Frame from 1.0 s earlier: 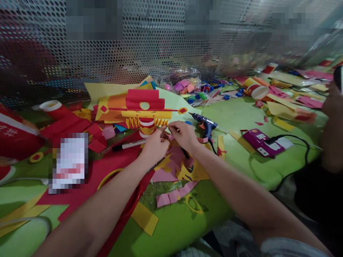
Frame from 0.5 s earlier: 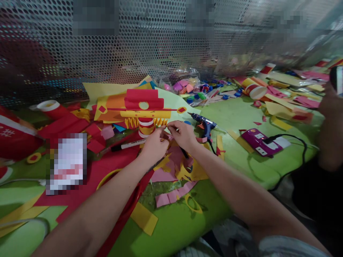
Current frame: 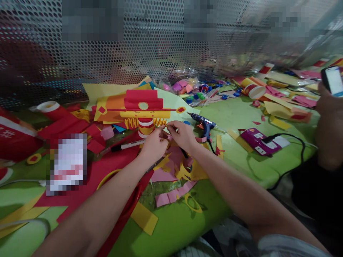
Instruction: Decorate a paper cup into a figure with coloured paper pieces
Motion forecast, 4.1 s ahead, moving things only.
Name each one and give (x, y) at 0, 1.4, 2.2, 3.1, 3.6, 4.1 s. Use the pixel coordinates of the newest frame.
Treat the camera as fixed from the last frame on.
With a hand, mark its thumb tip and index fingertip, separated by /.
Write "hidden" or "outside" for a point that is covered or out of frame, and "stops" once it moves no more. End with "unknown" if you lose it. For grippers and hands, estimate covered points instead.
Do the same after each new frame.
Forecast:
left hand: (165, 142)/(165, 126) (160, 136)/(162, 127) (159, 131)/(160, 132) (162, 134)/(163, 125) (163, 134)/(165, 130) (163, 134)/(166, 129)
right hand: (169, 128)/(165, 127) (168, 129)/(167, 128) (165, 131)/(166, 129) (171, 129)/(172, 124) (171, 126)/(170, 126) (171, 130)/(169, 126)

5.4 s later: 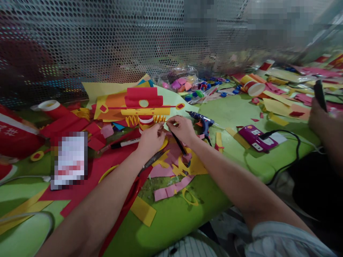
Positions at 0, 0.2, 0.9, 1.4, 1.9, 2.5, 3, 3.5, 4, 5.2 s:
left hand: (161, 133)/(164, 123) (160, 133)/(164, 123) (161, 133)/(163, 123) (159, 132)/(162, 125) (161, 135)/(161, 136) (138, 156)/(139, 149) (150, 153)/(153, 147) (164, 136)/(166, 128) (163, 136)/(165, 127) (151, 170)/(153, 165)
right hand: (169, 124)/(166, 125) (169, 124)/(165, 124) (168, 124)/(167, 124) (169, 126)/(168, 122) (170, 127)/(169, 123) (182, 127)/(176, 124) (175, 128)/(172, 121) (167, 125)/(166, 125) (169, 125)/(167, 125) (171, 167)/(167, 164)

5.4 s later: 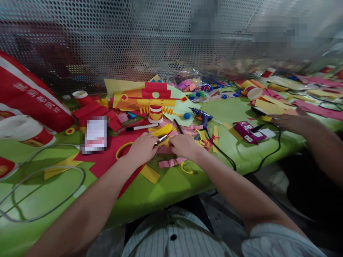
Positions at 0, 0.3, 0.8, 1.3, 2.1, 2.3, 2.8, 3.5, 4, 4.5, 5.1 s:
small yellow paper strip: hidden hidden (166, 144) (156, 130) (157, 132) (157, 131) (157, 130) (157, 133) (158, 136) (159, 133) (159, 133)
left hand: (157, 146)/(157, 144) (157, 146)/(157, 145) (161, 147)/(163, 145) (157, 133)/(157, 137) (159, 133)/(158, 138) (160, 134)/(160, 136) (156, 130)/(158, 136) (156, 133)/(156, 137) (158, 134)/(157, 140) (159, 136)/(157, 139) (158, 136)/(156, 137)
right hand: (174, 146)/(170, 146) (174, 146)/(171, 147) (172, 147)/(172, 150) (156, 128)/(159, 131) (160, 138)/(157, 133) (159, 139)/(154, 134) (161, 135)/(155, 136) (156, 139)/(159, 139) (156, 139)/(160, 138) (161, 131)/(164, 133) (160, 134)/(164, 134)

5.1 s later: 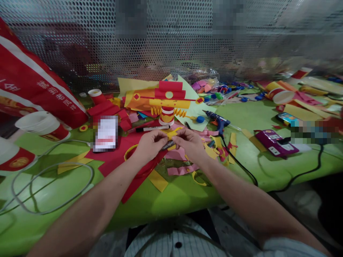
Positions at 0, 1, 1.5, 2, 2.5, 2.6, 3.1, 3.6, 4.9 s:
left hand: (169, 139)/(167, 140) (172, 141)/(172, 145) (171, 142)/(172, 145) (171, 140)/(170, 147) (170, 138)/(169, 143) (170, 138)/(170, 142) (170, 140)/(170, 142) (169, 141)/(170, 142) (167, 138)/(171, 139)
right hand: (172, 138)/(175, 138) (171, 138)/(169, 140) (169, 140)/(169, 140) (169, 141)/(170, 141) (170, 139)/(170, 140) (169, 140)/(170, 140) (171, 143)/(169, 141) (171, 142)/(170, 141) (172, 142)/(164, 135)

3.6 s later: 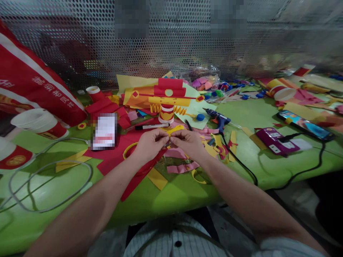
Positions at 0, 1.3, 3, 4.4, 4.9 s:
dark blue hot glue gun: (219, 117) (219, 117) (238, 106) (193, 129) (194, 129)
small yellow paper strip: (169, 136) (168, 135) (166, 131) (162, 128) (162, 128)
left hand: (169, 139)/(169, 140) (167, 136)/(170, 137) (166, 134)/(163, 135) (160, 131)/(161, 132) (164, 130)/(161, 132)
right hand: (170, 140)/(169, 139) (171, 139)/(163, 133) (237, 107)/(233, 113) (184, 141)/(189, 142) (184, 142)/(189, 141)

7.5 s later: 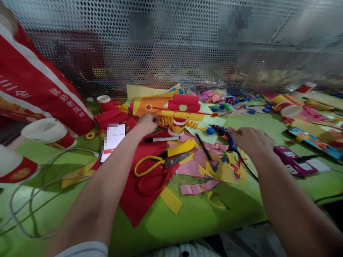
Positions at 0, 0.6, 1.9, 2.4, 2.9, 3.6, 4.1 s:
dark blue hot glue gun: (234, 132) (226, 134) stops
small yellow paper strip: (160, 119) (163, 122) (165, 121) stops

